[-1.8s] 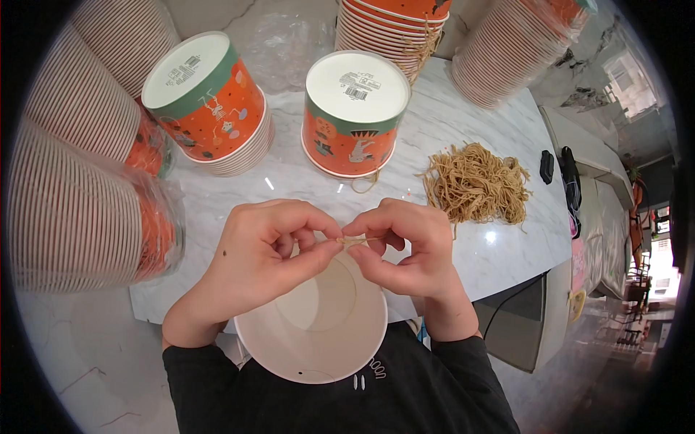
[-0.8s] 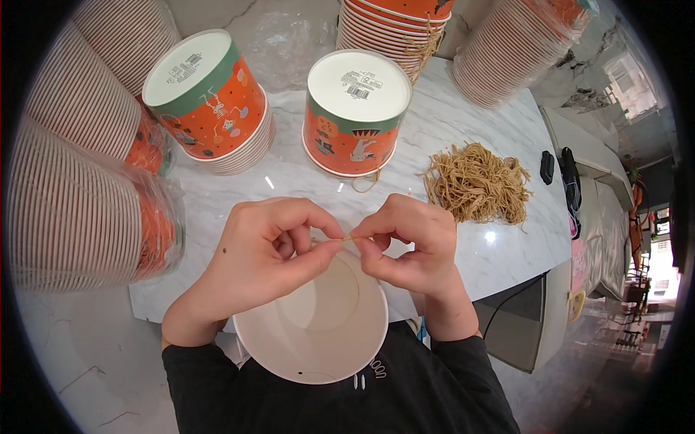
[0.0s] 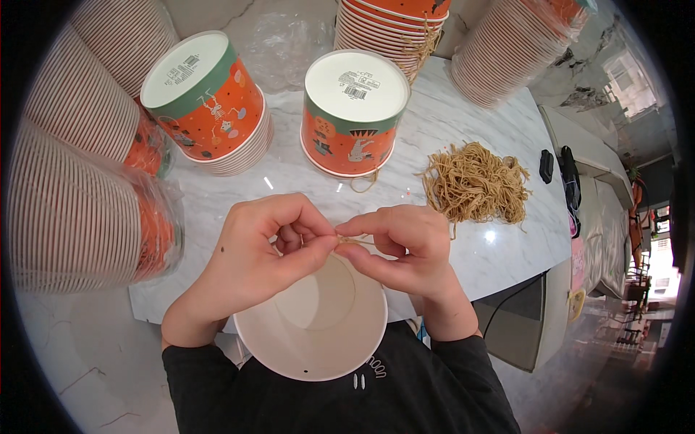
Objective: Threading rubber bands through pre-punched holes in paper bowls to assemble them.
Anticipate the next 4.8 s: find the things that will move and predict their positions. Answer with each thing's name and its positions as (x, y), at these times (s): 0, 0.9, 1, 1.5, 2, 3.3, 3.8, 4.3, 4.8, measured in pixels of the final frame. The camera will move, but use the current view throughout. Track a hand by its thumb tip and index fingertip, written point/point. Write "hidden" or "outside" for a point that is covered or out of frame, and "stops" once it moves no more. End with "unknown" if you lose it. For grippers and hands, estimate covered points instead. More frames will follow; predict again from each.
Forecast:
orange paper bowl: (312, 314) (311, 314) (311, 314) (313, 313) (311, 312) (316, 307) (349, 264) (367, 280) (312, 210)
tan elastic string: (350, 240) (347, 241) (346, 239) (346, 234) (328, 218) (386, 166) (398, 162) (392, 186) (314, 154)
left hand: (327, 244)/(324, 239) (328, 246)/(321, 244) (327, 247)/(318, 245) (325, 243)/(313, 243) (318, 235)/(319, 212) (319, 239)/(315, 231) (311, 217)/(313, 191) (344, 228)/(337, 212) (262, 164)/(250, 161)
right hand: (345, 250)/(344, 232) (364, 244)/(358, 234) (367, 242)/(361, 234) (371, 232)/(368, 226) (352, 218)/(347, 208) (457, 93)/(459, 93) (479, 117)/(486, 125) (442, 149)/(450, 141) (531, 147)/(455, 111)

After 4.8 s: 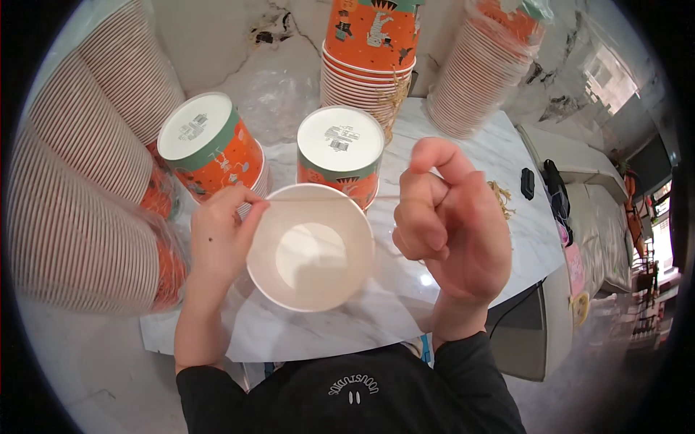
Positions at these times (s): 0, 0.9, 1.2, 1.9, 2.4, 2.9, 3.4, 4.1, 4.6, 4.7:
orange paper bowl: (311, 247) (299, 231) (299, 231) (299, 231) (299, 231) (299, 231) (299, 231) (291, 238) (289, 245) (290, 244)
tan elastic string: (309, 200) (325, 221) (265, 221) (319, 254) (328, 240) (333, 238) (330, 240) (308, 238) (306, 245) (308, 246)
left hand: (267, 209)/(257, 207) (288, 256)/(299, 254) (321, 297)/(324, 303) (353, 346)/(346, 359) (336, 294)/(332, 274) (353, 321)/(347, 312) (343, 316)/(341, 313) (309, 281)/(319, 266) (318, 284)/(328, 264) (318, 284)/(328, 265)
right hand: (456, 176)/(402, 161) (352, 206)/(351, 176) (324, 320)/(311, 277) (366, 350)/(357, 343) (368, 296)/(366, 289) (360, 318)/(364, 307) (356, 316)/(358, 313) (340, 284)/(350, 275) (338, 285)/(348, 275) unknown

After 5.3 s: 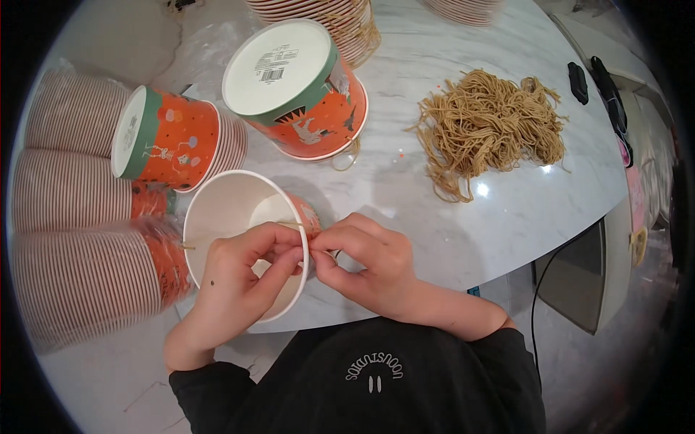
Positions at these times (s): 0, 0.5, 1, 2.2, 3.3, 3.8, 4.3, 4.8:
orange paper bowl: (249, 230) (247, 228) (246, 229) (327, 314) (328, 316) (327, 317) (323, 317) (321, 316)
tan elastic string: (285, 225) (279, 221) (299, 214) (298, 315) stops
left hand: (296, 255)/(302, 241) (279, 260)/(273, 254) (293, 247)/(291, 244) (299, 237)/(295, 231) (301, 251)/(294, 241) (300, 253)/(298, 259) (298, 235)/(301, 248) (300, 251)/(307, 244)
right hand: (317, 253)/(321, 243) (354, 235)/(342, 224) (312, 256)/(304, 229) (330, 238)/(323, 225) (310, 241)/(303, 226) (310, 254)/(306, 242) (307, 260)/(313, 245) (319, 261)/(317, 258)

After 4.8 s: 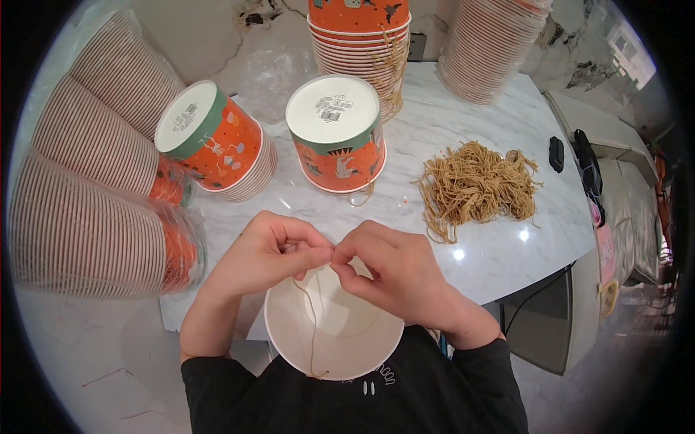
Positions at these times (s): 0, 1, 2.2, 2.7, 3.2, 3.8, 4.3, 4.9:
orange paper bowl: (335, 314) (332, 310) (330, 299) (330, 297) (328, 298) (332, 293) (333, 296) (332, 300)
tan elastic string: (314, 312) (313, 307) (323, 291) (324, 291) (321, 287) (329, 283) (321, 291) (322, 294)
left hand: (328, 256)/(332, 253) (322, 242)/(317, 229) (308, 226)/(310, 213) (311, 225)/(310, 215) (310, 221)/(310, 210) (312, 219)/(305, 214) (308, 235)/(312, 226) (320, 238)/(316, 229)
right hand: (342, 266)/(345, 261) (337, 255)/(339, 240) (338, 229)/(337, 210) (330, 229)/(332, 222) (329, 219)/(335, 211) (333, 221)/(334, 212) (333, 224)/(331, 223) (334, 238)/(331, 225)

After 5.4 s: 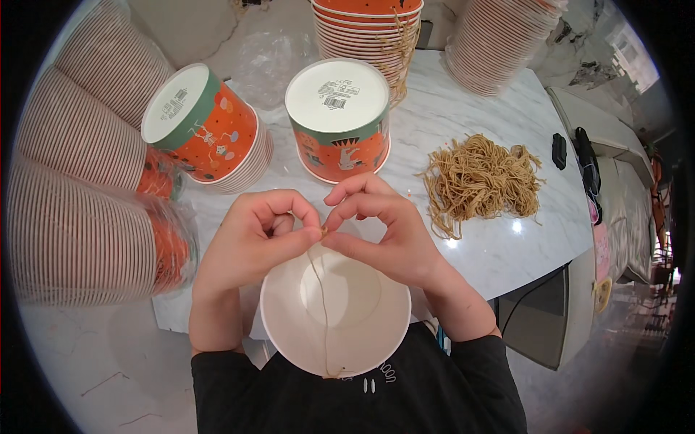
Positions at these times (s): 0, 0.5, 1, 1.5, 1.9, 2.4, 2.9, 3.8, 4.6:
orange paper bowl: (336, 308) (336, 310) (334, 309) (335, 309) (335, 310) (335, 324) (334, 322) (486, 175) (352, 74)
tan elastic string: (324, 299) (316, 302) (332, 303) (327, 305) (324, 306) (314, 334) (323, 306) (388, 220) hidden
left hand: (315, 235)/(313, 231) (302, 245)/(297, 238) (319, 256)/(316, 238) (304, 262)/(297, 254) (307, 262)/(301, 250) (317, 309)/(301, 278) (297, 353)/(292, 345) (323, 388)/(341, 358) (298, 310)/(288, 245)
right hand: (332, 247)/(332, 230) (335, 246)/(340, 238) (337, 247)/(340, 239) (340, 257)/(343, 248) (340, 256)/(342, 237) (332, 280)/(319, 267) (340, 272)/(330, 266) (554, 196)/(560, 205) (373, 162)/(379, 170)

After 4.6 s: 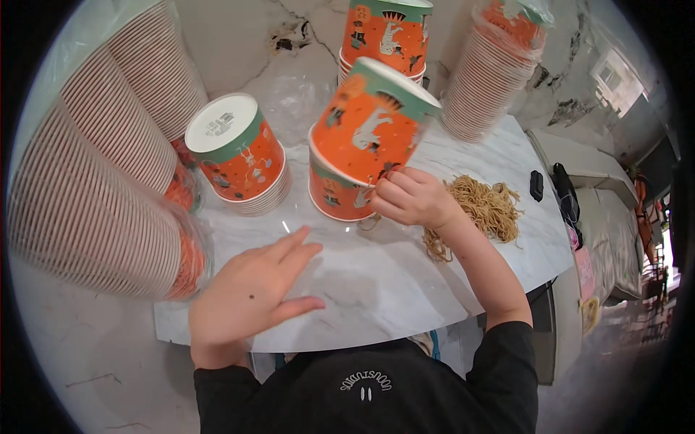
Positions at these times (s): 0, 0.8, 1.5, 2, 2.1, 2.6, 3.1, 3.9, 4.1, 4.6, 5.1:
orange paper bowl: (372, 123) (340, 155) (334, 147) stops
orange paper bowl: (233, 146) (235, 146) (203, 126) (177, 113) (206, 139) (353, 260) (357, 260) (308, 240) stops
tan elastic string: hidden hidden hidden hidden hidden hidden (412, 207) (426, 277) (416, 290) (352, 340) (404, 298)
left hand: (321, 309)/(315, 254) (218, 161)/(209, 148) (171, 161)/(160, 148) (128, 241)/(106, 228) (152, 265)/(143, 237) (299, 288)/(319, 274) (298, 283)/(317, 273) (315, 345)/(285, 313) (346, 364)/(339, 340) (344, 350)/(342, 346) (352, 353)/(345, 353)
right hand: (382, 194)/(387, 200) (350, 212)/(337, 178) (306, 230)/(287, 198) (336, 269)/(335, 260) (363, 258)/(364, 250) (431, 204)/(431, 202) (422, 206)/(420, 205) (365, 331)/(360, 324) (356, 352)/(348, 344) (359, 354)/(352, 320) (359, 355)/(358, 348)

